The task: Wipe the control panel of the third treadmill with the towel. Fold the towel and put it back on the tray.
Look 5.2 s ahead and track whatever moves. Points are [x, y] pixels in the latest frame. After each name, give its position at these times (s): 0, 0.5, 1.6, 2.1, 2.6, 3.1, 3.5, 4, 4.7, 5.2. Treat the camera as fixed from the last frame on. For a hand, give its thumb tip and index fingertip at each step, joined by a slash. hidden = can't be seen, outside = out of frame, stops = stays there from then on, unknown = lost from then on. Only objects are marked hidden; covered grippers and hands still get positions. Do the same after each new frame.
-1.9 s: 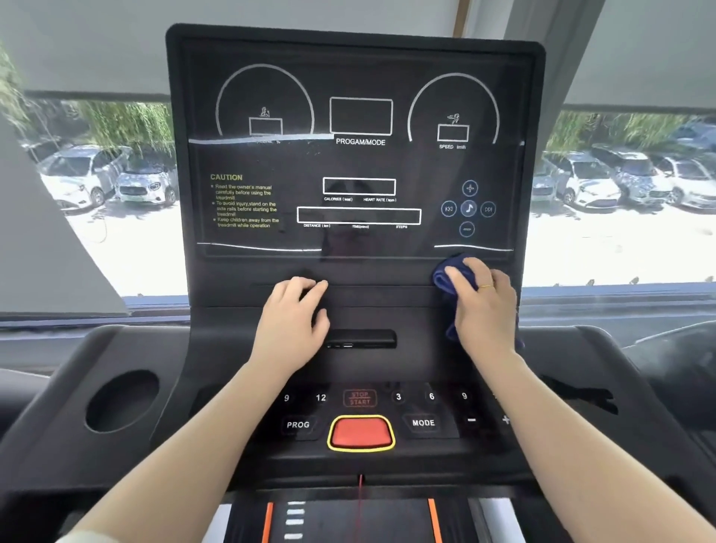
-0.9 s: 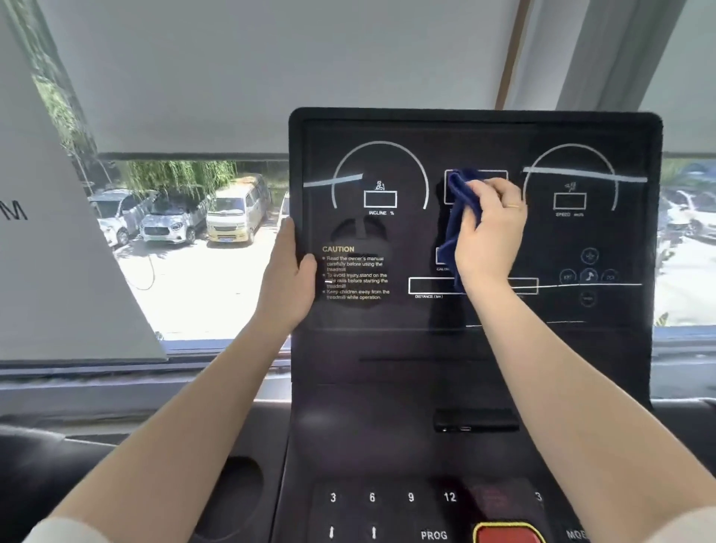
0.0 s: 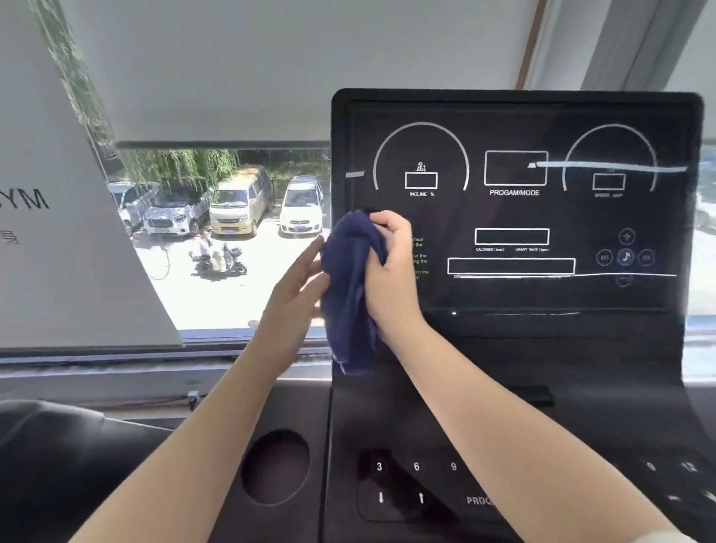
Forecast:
dark blue towel: [351, 287] [435, 295] [341, 281] [371, 264] [466, 390] outside outside hidden hidden hidden
left hand: [325, 271]/[329, 237] [419, 283]/[437, 272] [289, 257]/[333, 258] [302, 270]/[335, 262] [395, 309]/[403, 288] outside/[712, 500] outside unknown
right hand: [365, 247]/[365, 221] [414, 325]/[436, 245] [346, 300]/[337, 266] [372, 282]/[375, 258] [441, 356]/[443, 355] [647, 456]/[646, 462] outside unknown

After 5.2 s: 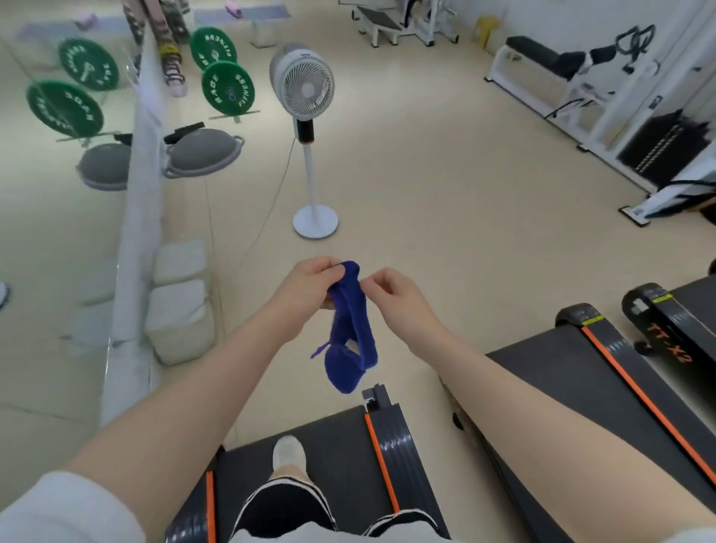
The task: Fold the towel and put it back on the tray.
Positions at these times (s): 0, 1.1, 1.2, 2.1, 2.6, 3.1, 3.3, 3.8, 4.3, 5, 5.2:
dark blue towel: [349, 327] [463, 157] [480, 156] [648, 122] [711, 120] outside outside outside outside outside outside
left hand: [341, 270]/[351, 278] [471, 138]/[469, 145] [490, 136]/[488, 143] [639, 109]/[637, 112] outside outside outside outside outside outside outside
right hand: [363, 280]/[363, 289] [480, 153]/[472, 154] [502, 150]/[495, 148] [688, 110]/[684, 113] outside outside outside outside outside outside outside

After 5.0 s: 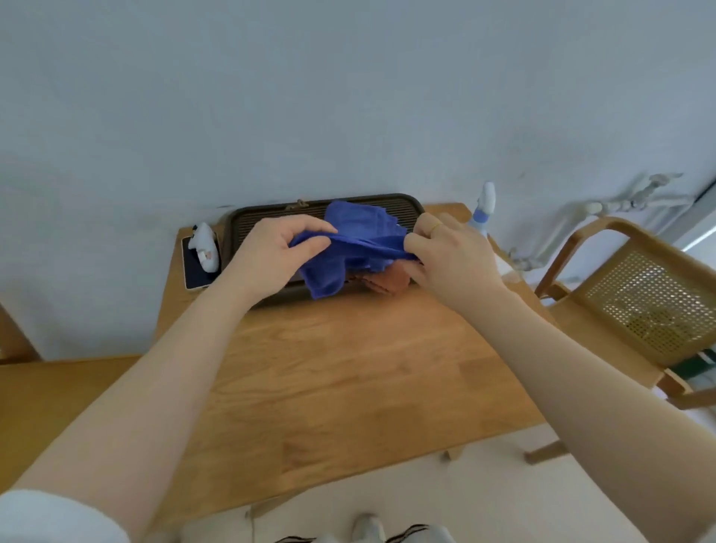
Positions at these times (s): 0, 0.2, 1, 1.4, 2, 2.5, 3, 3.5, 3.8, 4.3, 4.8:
dark blue towel: [347, 255] [360, 336] [355, 418] [363, 420] [360, 369] [350, 379] [351, 380] [359, 312] [371, 223] [366, 198] [359, 230]
left hand: [323, 237]/[339, 229] [328, 347]/[337, 346] [340, 457]/[337, 439] [325, 420]/[329, 418] [326, 367]/[329, 362] [312, 361]/[310, 352] [331, 370]/[316, 384] [333, 307]/[330, 301] [338, 198]/[343, 198] [347, 180]/[348, 169] [352, 198]/[336, 193]
right hand: [404, 260]/[422, 255] [395, 338]/[402, 322] [383, 462]/[386, 436] [407, 408]/[402, 416] [404, 369]/[400, 369] [385, 347]/[380, 340] [372, 361]/[386, 353] [391, 298]/[388, 292] [401, 204]/[393, 203] [389, 205]/[388, 198] [369, 224]/[374, 237]

